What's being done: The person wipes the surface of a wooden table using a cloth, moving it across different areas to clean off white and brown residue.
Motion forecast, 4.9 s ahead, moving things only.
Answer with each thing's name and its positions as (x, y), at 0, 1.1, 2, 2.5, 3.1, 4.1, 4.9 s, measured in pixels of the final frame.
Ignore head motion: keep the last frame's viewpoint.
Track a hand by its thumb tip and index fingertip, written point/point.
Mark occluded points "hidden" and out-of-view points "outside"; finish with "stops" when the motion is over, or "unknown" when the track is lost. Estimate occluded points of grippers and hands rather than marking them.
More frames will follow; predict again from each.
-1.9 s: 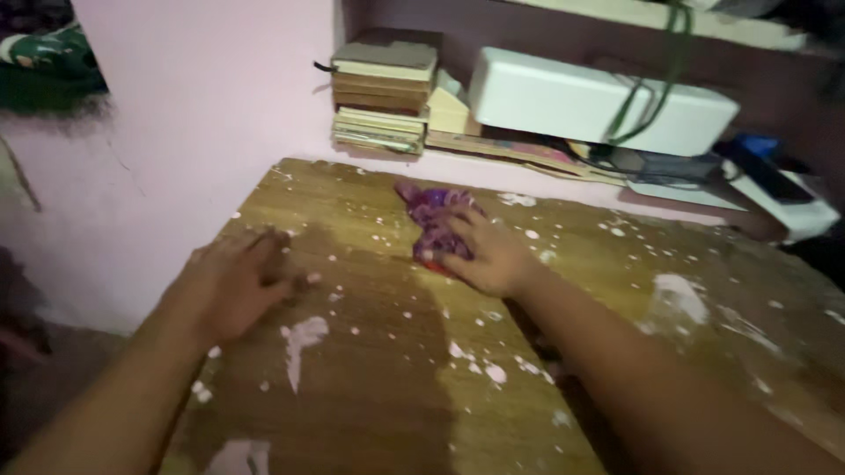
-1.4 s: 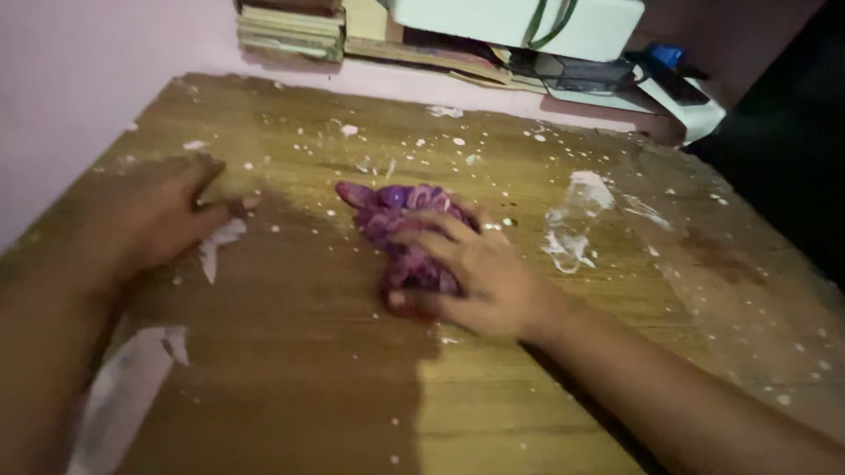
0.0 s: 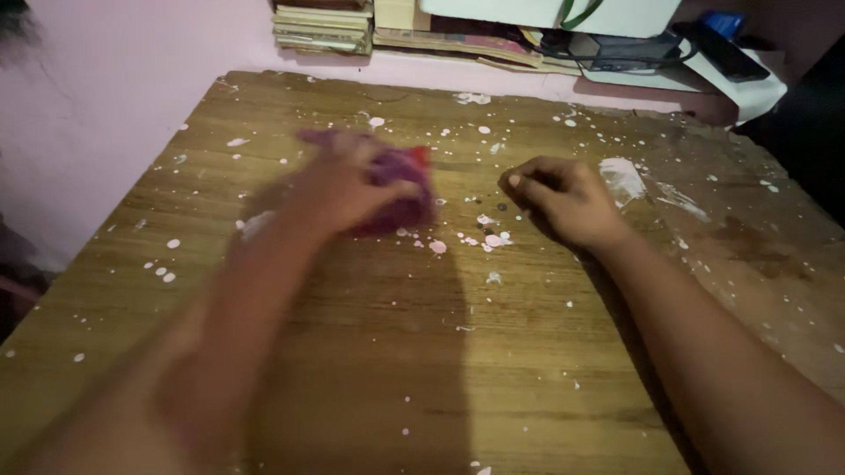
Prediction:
purple and red cloth: (383, 185) (478, 197) (258, 194) (275, 188) (288, 124) (278, 117) (234, 235)
left hand: (415, 193)/(393, 156) (496, 204)/(484, 163) (260, 201)/(238, 165) (275, 191)/(255, 156) (298, 122)/(270, 92) (291, 119)/(259, 89) (204, 261)/(237, 234)
right hand: (514, 184)/(508, 183) (520, 184)/(514, 169) (509, 192)/(514, 173) (495, 209)/(498, 190) (492, 199)/(495, 179) (490, 198)/(492, 183) (497, 202)/(496, 188)

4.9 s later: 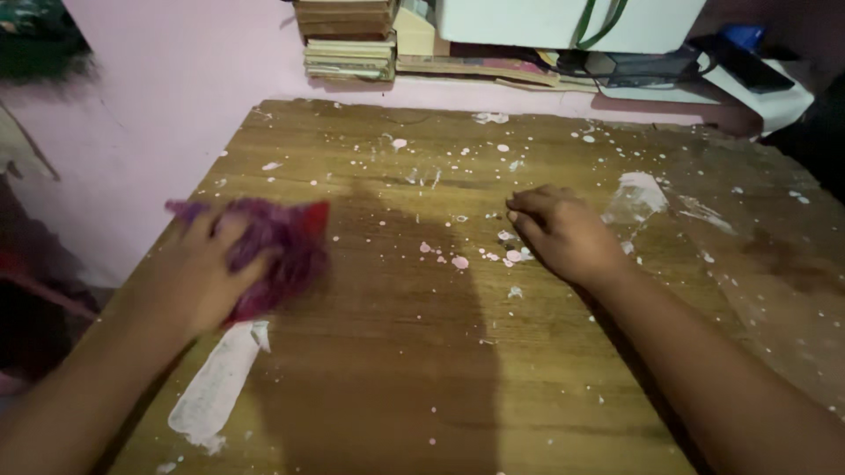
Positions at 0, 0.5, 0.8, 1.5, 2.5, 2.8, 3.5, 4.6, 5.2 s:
purple and red cloth: (264, 253) (287, 168) (299, 119) (236, 276) (291, 154) (389, 216) (546, 191) (501, 190) (625, 210)
left hand: (237, 278)/(266, 253) (292, 164)/(276, 141) (300, 126)/(306, 118) (243, 277)/(210, 241) (299, 151)/(265, 131) (399, 212)/(367, 169) (341, 192)/(336, 158) (333, 184)/(337, 166) (327, 178)/(337, 163)
right hand: (513, 217)/(512, 203) (505, 214)/(504, 201) (496, 213)/(499, 196) (509, 224)/(510, 207) (495, 218)/(499, 201) (458, 252)/(471, 174) (547, 181)/(551, 143) (495, 189)/(516, 150) (627, 210)/(615, 194)

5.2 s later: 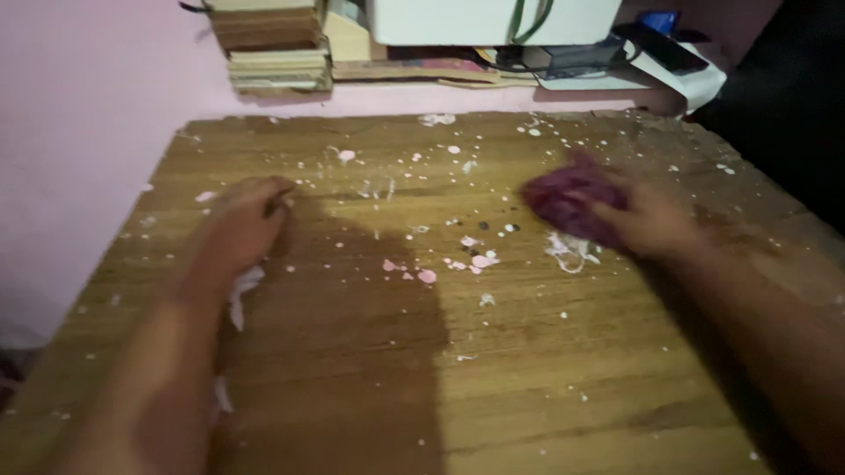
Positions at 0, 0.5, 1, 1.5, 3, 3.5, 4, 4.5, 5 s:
purple and red cloth: (576, 203) (412, 203) (252, 157) (431, 164) (492, 216) (507, 248) (435, 152) (596, 301) (548, 201)
left hand: (279, 207)/(287, 189) (285, 217)/(281, 202) (284, 210)/(271, 163) (294, 225)/(302, 209) (417, 223)/(391, 191) (415, 220)/(398, 215) (405, 208)/(396, 191) (405, 214)/(393, 183) (395, 207)/(370, 162)
right hand: (578, 204)/(564, 189) (415, 212)/(417, 168) (266, 168)/(259, 137) (426, 168)/(423, 144) (497, 219)/(503, 195) (516, 255)/(512, 228) (440, 153)/(449, 130) (598, 312)/(590, 257) (559, 206)/(549, 184)

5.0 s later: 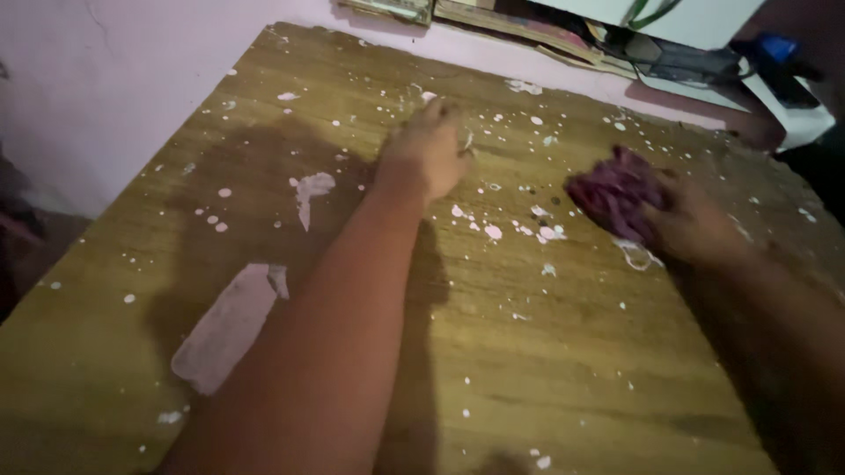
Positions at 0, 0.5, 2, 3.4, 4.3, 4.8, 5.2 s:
purple and red cloth: (621, 198) (374, 180) (496, 87) (633, 139) (618, 245) (547, 141) (461, 198)
left hand: (469, 156)/(456, 103) (342, 79)/(325, 95) (402, 119)/(396, 115) (577, 191)/(531, 137) (445, 188)/(443, 146) (442, 156)/(429, 132) (486, 234)/(498, 140)
right hand: (632, 205)/(627, 181) (367, 188)/(375, 141) (508, 99)/(503, 70) (627, 150)/(648, 122) (608, 277)/(646, 221) (524, 157)/(572, 115) (576, 131)/(560, 122)

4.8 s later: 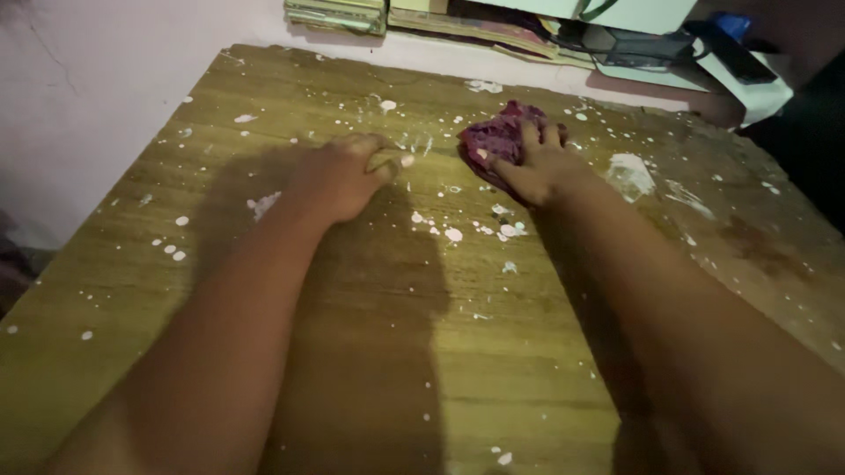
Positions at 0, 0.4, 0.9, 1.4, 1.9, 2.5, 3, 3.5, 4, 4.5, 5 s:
purple and red cloth: (506, 142) (419, 209) (348, 157) (533, 146) (293, 112) (506, 211) (421, 109) (337, 188) (513, 166) (341, 104) (290, 206)
left hand: (399, 167)/(386, 144) (446, 242)/(451, 147) (372, 170)/(349, 136) (557, 152)/(543, 125) (316, 118)/(287, 89) (539, 227)/(518, 188) (441, 112)/(415, 108) (367, 201)/(340, 178) (543, 177)/(519, 144) (345, 105)/(320, 86) (318, 232)/(292, 205)
right hand: (483, 161)/(528, 114) (523, 134)/(510, 125) (587, 136)/(592, 163) (600, 132)/(601, 167) (573, 134)/(574, 171) (622, 122)/(611, 165) (611, 117)/(595, 171) (585, 133)/(575, 159) (619, 125)/(606, 170) (593, 125)/(592, 173) (557, 140)/(555, 169)

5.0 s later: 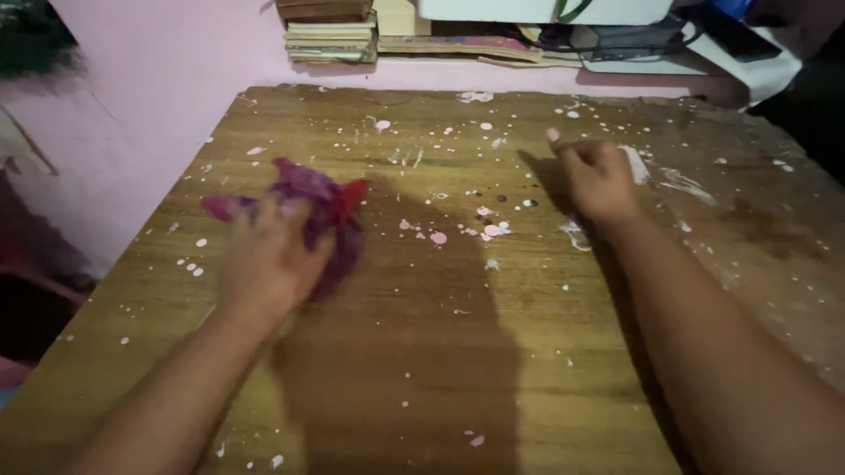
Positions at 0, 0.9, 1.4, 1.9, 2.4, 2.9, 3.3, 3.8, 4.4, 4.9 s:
purple and red cloth: (306, 222) (346, 153) (234, 255) (286, 133) (275, 133) (279, 184) (284, 109) (315, 98) (461, 174) (407, 139)
left hand: (331, 243)/(309, 220) (353, 169)/(335, 133) (246, 277)/(221, 225) (300, 138)/(269, 110) (293, 142)/(259, 116) (294, 190)/(266, 157) (297, 115)/(276, 93) (335, 103)/(327, 84) (379, 139)/(376, 112) (368, 125)/(362, 125)
right hand: (554, 139)/(557, 167) (553, 142)/(556, 173) (453, 194)/(456, 208) (471, 129)/(500, 158) (481, 137)/(483, 151) (476, 144)/(490, 168) (476, 130)/(488, 149) (473, 139)/(493, 171) (461, 172)/(462, 125) (407, 133)/(412, 105)

